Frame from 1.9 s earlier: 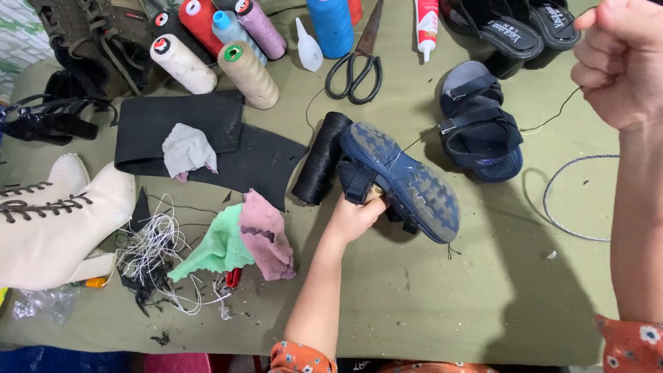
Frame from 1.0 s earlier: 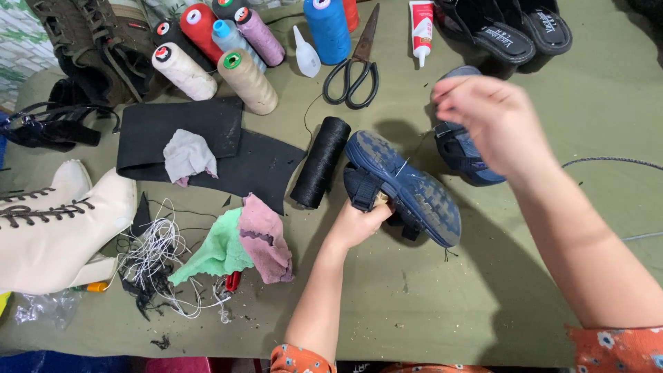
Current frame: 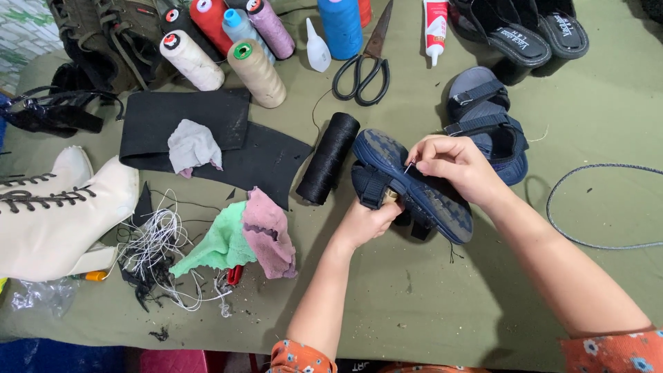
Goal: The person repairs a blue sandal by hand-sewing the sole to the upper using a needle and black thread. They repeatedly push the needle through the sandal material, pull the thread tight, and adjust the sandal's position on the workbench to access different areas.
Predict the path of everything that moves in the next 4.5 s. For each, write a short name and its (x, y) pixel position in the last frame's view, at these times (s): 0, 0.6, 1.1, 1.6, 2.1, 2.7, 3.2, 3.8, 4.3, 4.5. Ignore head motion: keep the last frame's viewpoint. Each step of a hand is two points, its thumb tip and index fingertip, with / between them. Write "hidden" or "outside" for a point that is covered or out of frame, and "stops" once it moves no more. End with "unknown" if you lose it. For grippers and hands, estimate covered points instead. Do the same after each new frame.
blue sandal: (410, 188) (411, 186) (413, 188) (416, 188) (416, 188) (416, 190) (385, 141) (394, 137) (392, 145) (389, 146)
wooden-handled sewing awl: (391, 195) (391, 193) (395, 195) (397, 196) (395, 195) (388, 192) (380, 153) (396, 151) (391, 157) (389, 159)
length of black thread: (414, 163) (415, 156) (425, 156) (428, 158) (424, 154) (426, 153) (395, 142) stops
left hand: (400, 207)/(383, 224) (400, 204)/(385, 220) (404, 206)/(385, 221) (406, 207)/(386, 221) (405, 209)/(387, 219) (399, 206)/(384, 213) (394, 152)/(384, 174) (411, 150)/(404, 158) (401, 160)/(395, 172) (399, 159)/(401, 172)
right hand: (418, 166)/(429, 177) (411, 169)/(426, 177) (424, 161)/(439, 169) (435, 158)/(453, 164) (423, 163)/(421, 164) (447, 158)/(431, 126) (395, 149)/(410, 116) (412, 145)/(418, 122) (407, 153)/(414, 128) (406, 155)/(420, 140)

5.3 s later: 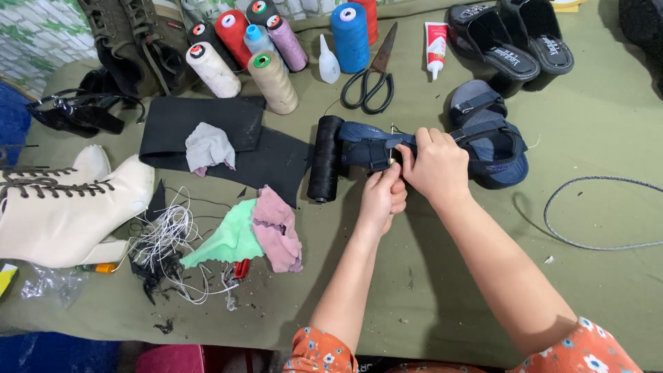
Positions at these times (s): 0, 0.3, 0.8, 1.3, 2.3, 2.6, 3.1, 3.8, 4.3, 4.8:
blue sandal: (392, 150) (388, 152) (391, 156) (389, 161) (394, 157) (392, 158) (391, 162) (390, 164) (390, 161) (391, 155)
wooden-handled sewing awl: (392, 162) (391, 166) (393, 172) (392, 178) (395, 180) (395, 181) (390, 185) (391, 188) (392, 189) (391, 184)
left hand: (399, 163)/(394, 181) (400, 165)/(395, 183) (399, 174)/(400, 188) (398, 175)/(396, 201) (401, 179)/(405, 191) (399, 179)/(405, 192) (395, 189)/(391, 190) (399, 191)/(392, 187) (401, 192)/(392, 190) (401, 185)/(391, 187)
right hand: (401, 146)/(422, 147) (400, 149)/(421, 147) (401, 151)/(424, 151) (407, 162)/(428, 152) (403, 167)/(402, 143) (404, 166)/(405, 145) (406, 172)/(408, 150) (407, 168)/(410, 150) (408, 164)/(411, 148) (406, 157)/(414, 144)

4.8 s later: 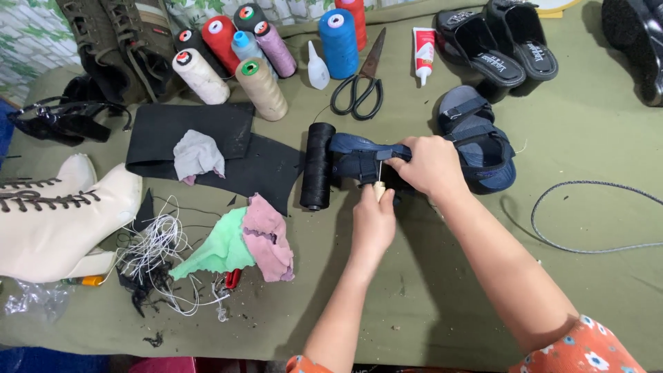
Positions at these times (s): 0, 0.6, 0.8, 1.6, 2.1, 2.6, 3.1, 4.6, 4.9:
blue sandal: (379, 161) (390, 140) (390, 140) (384, 154) (390, 136) (408, 140) (414, 179) (425, 180) (426, 180)
wooden-handled sewing awl: (379, 189) (386, 169) (389, 162) (374, 209) (379, 213) (382, 171) (386, 173) (406, 175) (412, 167)
left hand: (389, 190)/(380, 192) (385, 171)/(376, 162) (397, 172)/(378, 156) (386, 177)/(389, 186) (397, 179)/(401, 152) (386, 171)/(380, 145) (384, 184)/(381, 138) (405, 186)/(397, 160) (410, 177)/(402, 170)
right hand: (393, 162)/(401, 149) (404, 155)/(412, 142) (407, 159)/(416, 144) (403, 163)/(409, 151) (406, 138)/(413, 132) (417, 140)/(424, 132) (420, 171)/(422, 166) (433, 164)/(432, 160) (436, 162)/(434, 159)

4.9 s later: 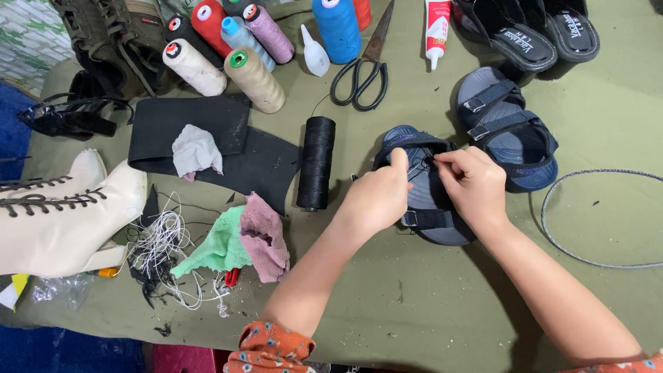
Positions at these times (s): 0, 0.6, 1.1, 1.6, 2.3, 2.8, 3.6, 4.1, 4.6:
blue sandal: (427, 186) (430, 187) (430, 187) (431, 188) (430, 189) (429, 191) (420, 194) (417, 195) (389, 217)
wooden-handled sewing awl: (410, 173) (410, 175) (409, 177) (410, 178) (408, 171) (421, 160) (217, 157) (294, 197) (366, 149)
length of black thread: (426, 163) (427, 168) (426, 171) (428, 171) (428, 166) (429, 167) hidden hidden (411, 195)
left hand: (408, 185)/(399, 176) (400, 170)/(407, 158) (393, 179)/(401, 172) (401, 180)/(404, 173) (404, 176)/(407, 166) (420, 165)/(427, 148) (169, 113)/(163, 75) (303, 157)/(303, 136) (392, 160)/(377, 151)
right hand: (441, 164)/(439, 161) (438, 169)/(437, 166) (435, 175)/(435, 162) (435, 177)/(435, 164) (435, 176)/(435, 163) (438, 200)/(440, 183) (461, 203)/(454, 193) (432, 231)/(459, 199) (426, 230)/(424, 211)

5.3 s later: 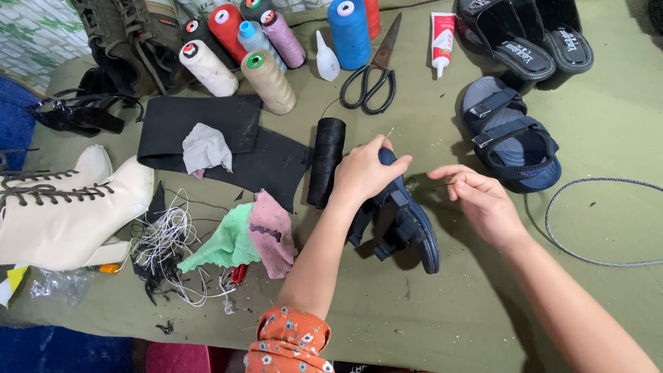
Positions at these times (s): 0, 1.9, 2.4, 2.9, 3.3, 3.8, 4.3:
blue sandal: (399, 212) (404, 217) (423, 209) (429, 208) (443, 195) (446, 176) (427, 189)
wooden-handled sewing awl: (387, 138) (387, 144) (398, 145) (407, 146) (436, 183) (432, 226) (385, 222)
length of black thread: (425, 184) hidden (565, 243) stops
left hand: (411, 161)/(391, 158) (410, 164)/(396, 163) (400, 151)/(393, 139) (403, 161)/(404, 153) (429, 180)/(431, 171) (423, 224)/(434, 220) (376, 183)/(384, 196)

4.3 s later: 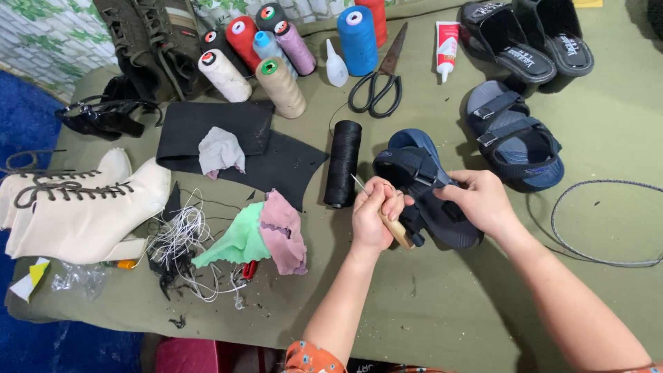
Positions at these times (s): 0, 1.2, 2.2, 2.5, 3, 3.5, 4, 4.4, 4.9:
blue sandal: (430, 190) (411, 208) (419, 214) (448, 214) (457, 213) (462, 213) stops
wooden-handled sewing awl: (388, 221) (387, 228) (382, 225) (361, 181) (421, 226) (439, 221) (440, 222) (443, 220) (444, 217)
left hand: (380, 183)/(387, 196) (388, 177)/(397, 176) (393, 178)/(398, 175) (374, 184)/(380, 173) (424, 247)/(420, 215) (435, 244)/(437, 215) (436, 242)/(439, 215) (430, 244)/(441, 213) (430, 239)/(443, 213)
right hand: (438, 193)/(437, 184) (406, 251)/(422, 221) (406, 185)/(408, 143) (450, 179)/(471, 151) (459, 177)/(456, 158) (462, 180)/(460, 161) (463, 179)/(463, 161) stops

